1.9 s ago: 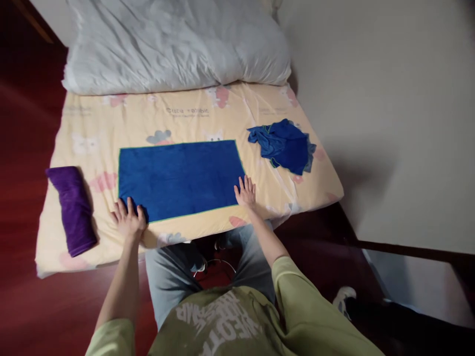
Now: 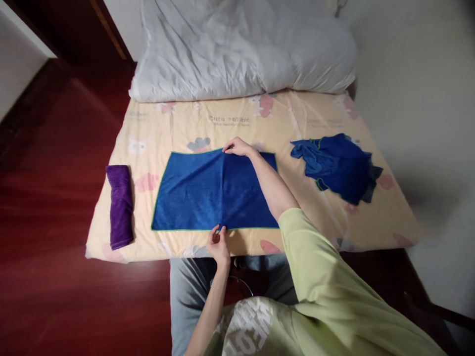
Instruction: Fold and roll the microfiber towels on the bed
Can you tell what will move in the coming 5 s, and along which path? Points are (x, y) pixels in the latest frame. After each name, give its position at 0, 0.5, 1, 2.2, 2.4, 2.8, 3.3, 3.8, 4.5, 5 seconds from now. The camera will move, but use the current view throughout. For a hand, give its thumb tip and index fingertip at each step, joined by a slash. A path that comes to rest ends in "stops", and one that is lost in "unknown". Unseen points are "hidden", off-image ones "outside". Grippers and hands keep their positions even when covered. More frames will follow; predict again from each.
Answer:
blue towel with green trim: (219, 189) (232, 251) outside (297, 347) (275, 244) (273, 218) (239, 226) (238, 222) (234, 212) (234, 214)
left hand: (223, 226)/(219, 226) (169, 248)/(163, 233) (109, 273)/(108, 230) (143, 199)/(139, 197) (154, 149)/(148, 145) (161, 200)/(164, 196) (190, 251)/(195, 249) (192, 236)/(192, 243) (198, 183)/(198, 184) (196, 180)/(196, 180)
right hand: (225, 153)/(222, 153) (281, 148)/(281, 141) (396, 242)/(377, 202) (382, 224)/(376, 207) (349, 166)/(358, 162) (335, 206)/(330, 200) (283, 252)/(276, 251) (278, 226)/(279, 232) (269, 187)/(269, 187) (271, 184)/(270, 185)

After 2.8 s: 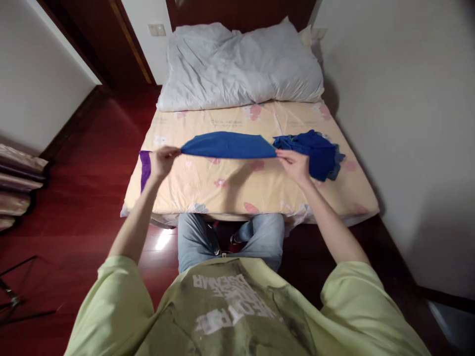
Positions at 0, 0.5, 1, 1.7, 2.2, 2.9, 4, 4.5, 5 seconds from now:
blue towel with green trim: (228, 146) (226, 185) (226, 184) (226, 183) (226, 185) (226, 184) (227, 176) stops
left hand: (178, 152)/(180, 152) (193, 205)/(197, 206) (195, 197)/(195, 202) (201, 164)/(201, 165) (200, 162)/(200, 163) (201, 161)/(200, 162) (218, 162)/(216, 155) (216, 164)/(213, 157) (215, 181)/(213, 172)
right hand: (277, 159)/(275, 157) (260, 209)/(255, 210) (257, 192)/(258, 197) (254, 168)/(255, 169) (256, 166)/(256, 168) (255, 166)/(257, 166) (239, 160)/(242, 153) (235, 165)/(238, 158) (232, 181)/(234, 172)

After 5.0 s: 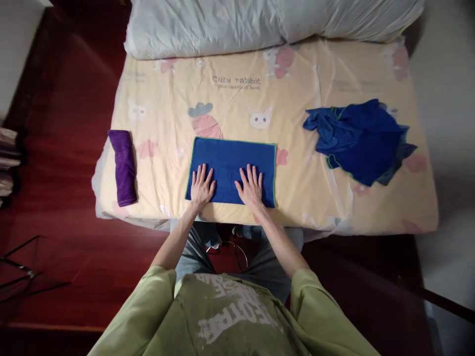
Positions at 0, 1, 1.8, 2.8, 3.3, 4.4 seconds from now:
left hand: (214, 181)/(212, 167) (201, 196)/(202, 183) (188, 199)/(194, 195) (186, 182)/(187, 181) (188, 178)/(190, 179) (190, 193)/(196, 180)
right hand: (237, 181)/(241, 168) (259, 204)/(259, 189) (273, 207)/(264, 201) (275, 191)/(273, 194) (274, 188)/(273, 194) (270, 201)/(266, 190)

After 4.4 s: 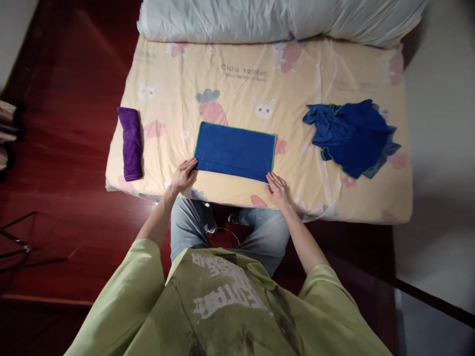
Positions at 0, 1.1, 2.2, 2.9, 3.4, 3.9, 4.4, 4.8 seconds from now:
left hand: (193, 173)/(199, 162) (192, 166)/(200, 162) (196, 152)/(200, 151) (198, 155)/(204, 150) (190, 169)/(198, 167) (193, 157)/(196, 149) (197, 167)/(204, 153) (194, 155)/(200, 150)
right hand: (267, 185)/(264, 176) (271, 178)/(265, 173) (272, 164)/(277, 161) (272, 170)/(265, 161) (273, 181)/(267, 176) (270, 166)/(272, 168) (264, 173)/(261, 165) (272, 163)/(266, 156)

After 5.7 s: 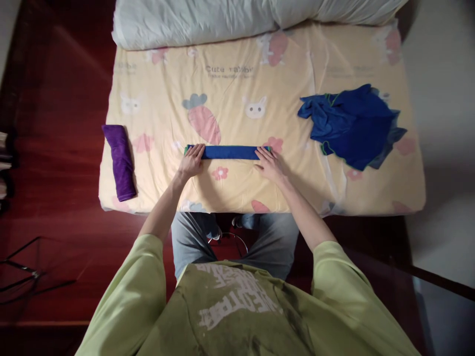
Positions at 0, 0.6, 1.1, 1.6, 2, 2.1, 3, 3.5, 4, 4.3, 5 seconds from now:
blue towel with green trim: (229, 152) (199, 163) (120, 171) (120, 170) (121, 171) (119, 164) stops
blue towel with green trim: (361, 128) (361, 128) (361, 128) (361, 128) (361, 128) (361, 128) (361, 128) (361, 128) (358, 128) (341, 132) (279, 173)
left hand: (200, 164)/(206, 147) (162, 141)/(170, 138) (105, 127)/(113, 122) (107, 132)/(112, 124) (113, 147)/(111, 132) (131, 163)/(118, 147) (221, 192)/(222, 187) (235, 194)/(234, 190) stops
right hand: (257, 164)/(253, 153) (227, 181)/(221, 175) (113, 206)/(114, 208) (122, 206)/(118, 209) (127, 211)/(121, 211) (134, 215)/(123, 214) (275, 208)/(271, 204) (333, 170)/(347, 160) (358, 171)/(357, 160) (302, 195)/(300, 195) (259, 221)/(259, 227)

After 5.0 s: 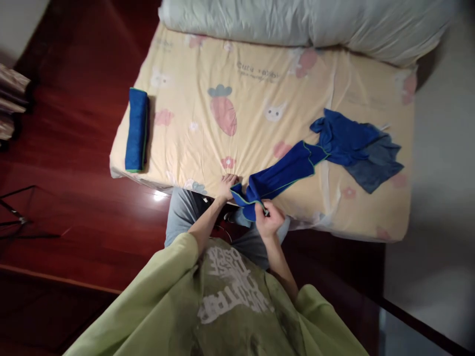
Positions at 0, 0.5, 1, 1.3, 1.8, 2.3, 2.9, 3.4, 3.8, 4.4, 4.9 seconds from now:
blue towel with green trim: (282, 173) (260, 205) (256, 204) (256, 202) (223, 211) (201, 209) (214, 211) (223, 191) (227, 189) (241, 165) (236, 194)
left hand: (238, 185)/(238, 182) (197, 263)/(201, 258) (207, 281)/(218, 263) (194, 285)/(213, 276) (126, 276)/(144, 257) (16, 270)/(47, 250) outside unknown
right hand: (258, 201)/(256, 208) (187, 257)/(194, 269) (210, 279)/(210, 283) (223, 247)/(220, 242) (262, 217)/(259, 204) (291, 226)/(287, 218) (363, 250)/(356, 264) (361, 256)/(365, 251) (392, 249)/(392, 241) (388, 207)/(388, 206) outside

